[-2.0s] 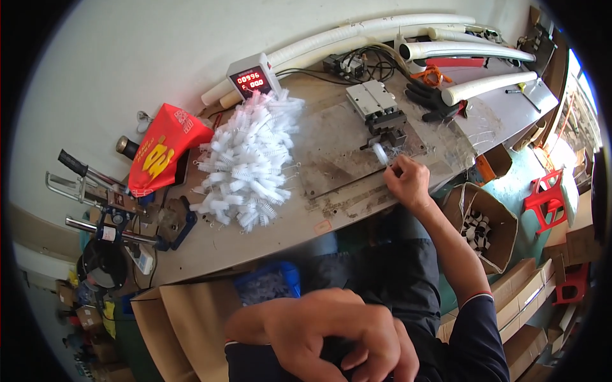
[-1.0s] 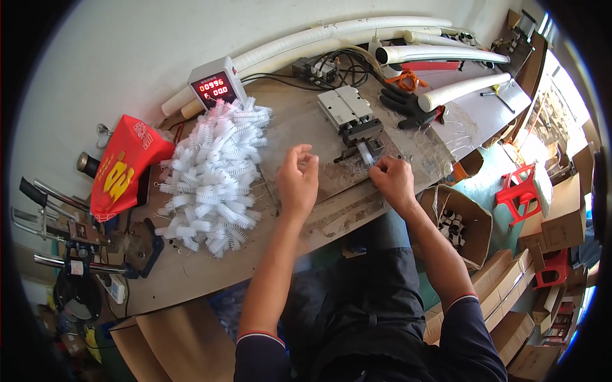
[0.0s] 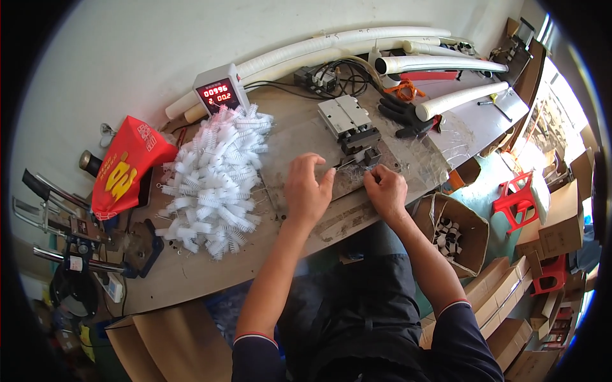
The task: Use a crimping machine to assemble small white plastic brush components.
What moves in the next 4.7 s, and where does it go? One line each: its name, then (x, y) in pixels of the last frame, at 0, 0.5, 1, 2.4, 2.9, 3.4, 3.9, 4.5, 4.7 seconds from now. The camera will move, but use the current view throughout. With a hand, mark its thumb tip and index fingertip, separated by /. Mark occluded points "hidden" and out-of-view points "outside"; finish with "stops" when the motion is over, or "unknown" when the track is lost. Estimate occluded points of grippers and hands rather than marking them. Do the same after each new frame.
small white bristle brush: hidden hidden (354, 161) (264, 204) (244, 205) (267, 188) (291, 180) (306, 145) (312, 144)
small white bristle brush: hidden hidden hidden hidden hidden (290, 202) (358, 176) (363, 163) (365, 163)
left hand: (328, 169)/(319, 161) (340, 168)/(336, 165) (326, 170)/(328, 167) (261, 199)/(260, 188) (248, 206)/(244, 196) (263, 202)/(259, 184) (283, 192)/(284, 174) (305, 158)/(304, 147) (309, 155)/(310, 147)
right hand: (367, 173)/(372, 177) (365, 173)/(370, 179) (370, 172)/(371, 172) (300, 194)/(296, 188) (270, 196)/(268, 191) (311, 198)/(311, 197) (368, 191)/(371, 193) (371, 176)/(375, 178) (372, 175)/(376, 178)

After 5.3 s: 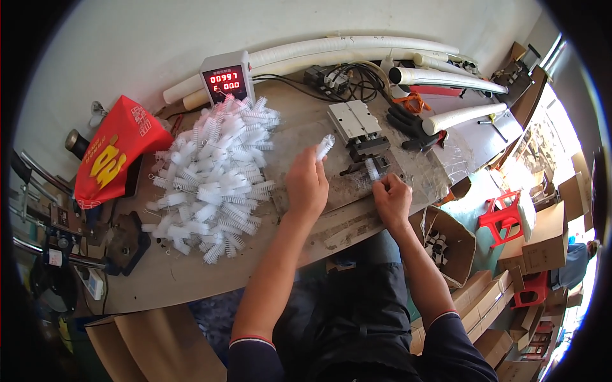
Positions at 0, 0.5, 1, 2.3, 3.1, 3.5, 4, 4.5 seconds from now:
small white bristle brush: (325, 146) (326, 147) (341, 158) (347, 186) (352, 207) (354, 208) (359, 213) (366, 207)
small white bristle brush: (372, 169) (371, 168) hidden (361, 165) (370, 177) (368, 178) (365, 186) (365, 185)
left hand: (318, 158)/(319, 148) (318, 159)/(319, 147) (333, 169)/(333, 159) (335, 184)/(338, 178) (341, 188)/(347, 185) (338, 194)/(347, 186) (352, 197)/(354, 194) (355, 191)/(351, 192)
right hand: (379, 183)/(381, 186) (378, 182)/(380, 185) (372, 175)/(376, 184) (381, 172)/(377, 177) (378, 178)/(373, 176) (381, 175)/(374, 178) (371, 183)/(369, 184) (373, 182)/(368, 182)

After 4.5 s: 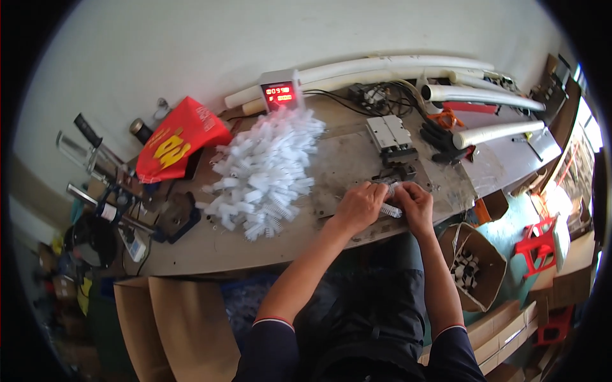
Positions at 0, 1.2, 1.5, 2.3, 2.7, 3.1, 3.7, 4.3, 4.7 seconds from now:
small white bristle brush: (390, 210) (295, 218) (301, 218) (297, 219) (297, 220) (334, 200) (345, 177) (352, 177) (367, 186)
small white bristle brush: (391, 190) (286, 194) (294, 193) (292, 192) (292, 194) (335, 170) (343, 152) (349, 157) (368, 169)
small white bristle brush: hidden (358, 179) (351, 180) (338, 182) (356, 188) (399, 183) (398, 176) hidden hidden
left hand: (382, 195)/(378, 195) (290, 199)/(287, 192) (296, 199)/(293, 192) (293, 200)/(290, 193) (294, 202)/(293, 194) (335, 182)/(334, 176) (339, 165)/(339, 158) (346, 166)/(344, 160) (361, 177)/(358, 175)
right hand: (399, 188)/(395, 189) (363, 175)/(362, 170) (351, 188)/(354, 184) (352, 179)/(346, 175) (366, 200)/(370, 200) (402, 194)/(404, 195) (404, 187)/(405, 190) (402, 181)/(404, 189) (400, 182)/(403, 189)

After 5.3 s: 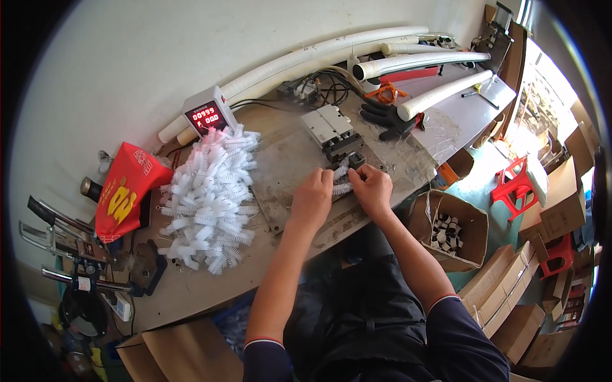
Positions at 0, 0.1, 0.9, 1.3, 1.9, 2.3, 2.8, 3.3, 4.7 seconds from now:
small white bristle brush: (341, 189) (341, 188) (332, 200) (336, 205) (218, 270) (218, 264) (224, 263) (223, 263) (274, 219)
small white bristle brush: (340, 173) (340, 170) (330, 185) (337, 194) (207, 262) (210, 258) (215, 255) (216, 255) (269, 206)
small white bristle brush: hidden hidden (342, 177) (337, 176) (199, 247) hidden hidden hidden (268, 184)
small white bristle brush: hidden hidden hidden hidden hidden hidden (268, 176) hidden (354, 173)
left hand: (328, 185)/(329, 179) (326, 185)/(327, 179) (317, 193)/(323, 182) (318, 198)/(326, 189) (210, 254)/(214, 246) (211, 249)/(216, 242) (217, 248)/(222, 242) (220, 248)/(222, 243) (277, 201)/(280, 195)
right hand: (352, 171)/(357, 176) (353, 169)/(358, 174) (354, 172)/(351, 170) (350, 175)/(347, 175) (268, 217)/(268, 213) (227, 203)/(220, 192) (274, 170)/(274, 170) (299, 209)/(297, 203) (362, 185)/(365, 184)

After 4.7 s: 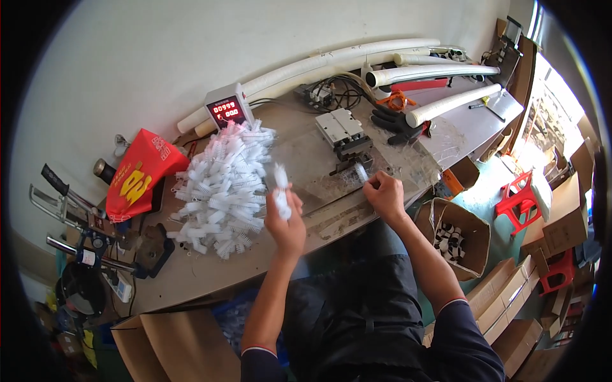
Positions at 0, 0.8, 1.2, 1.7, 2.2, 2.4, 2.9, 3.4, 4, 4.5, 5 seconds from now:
small white bristle brush: (284, 209) (306, 180) (312, 178) (326, 177) (345, 191) (345, 190) (331, 191) (346, 194) (281, 225) (242, 234) (252, 227)
small white bristle brush: (280, 197) (301, 168) (309, 167) (324, 168) (345, 181) (345, 181) hidden hidden hidden hidden hidden
small white bristle brush: (280, 176) (299, 150) (309, 151) (328, 157) (347, 168) (344, 166) hidden hidden hidden hidden hidden
small white bristle brush: (361, 173) (358, 168) hidden hidden hidden hidden (352, 167) (351, 175) (271, 193) hidden hidden
left hand: (288, 192)/(291, 188) (294, 176)/(295, 162) (304, 178)/(303, 164) (317, 176)/(316, 166) (332, 190)/(333, 181) (328, 191)/(330, 180) (318, 192)/(323, 178) (331, 188)/(333, 182) (277, 212)/(268, 200) (235, 220)/(236, 219) (245, 217)/(243, 215)
right hand: (368, 185)/(371, 185) (365, 179)/(368, 180) (363, 171)/(369, 178) (361, 170)/(367, 178) (360, 171)/(365, 178) (362, 170)/(365, 177) (365, 172)/(363, 162) (364, 170)/(361, 171) (342, 182)/(341, 179) (275, 206)/(273, 204) (337, 198)/(335, 195)

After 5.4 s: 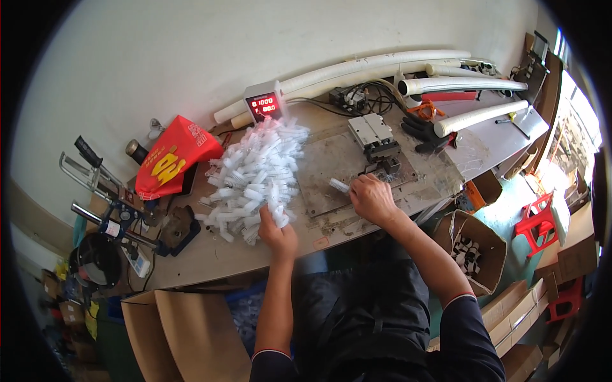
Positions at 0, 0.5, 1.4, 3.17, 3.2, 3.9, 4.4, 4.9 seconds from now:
small white bristle brush: (281, 219) (316, 187) (336, 175) (354, 183) (352, 183) (350, 188) (365, 191) (201, 305)
small white bristle brush: hidden (313, 153) (334, 146) (360, 161) (359, 161) (361, 167) hidden hidden
small white bristle brush: (338, 185) (384, 176) (385, 171) (375, 163) (376, 163) (377, 173) (380, 166) (186, 280)
left hand: (280, 210)/(274, 203) (316, 172)/(316, 166) (328, 168)/(327, 156) (346, 182)/(348, 174) (344, 181)/(346, 172) (341, 184)/(347, 175) (350, 191)/(355, 176) (199, 294)/(198, 290)
right hand: (351, 194)/(356, 191) (391, 188)/(393, 189) (390, 182)/(394, 185) (391, 173)/(393, 177) (392, 173)/(393, 175) (384, 177)/(382, 167) (383, 176)/(385, 161) (381, 177)/(378, 175)

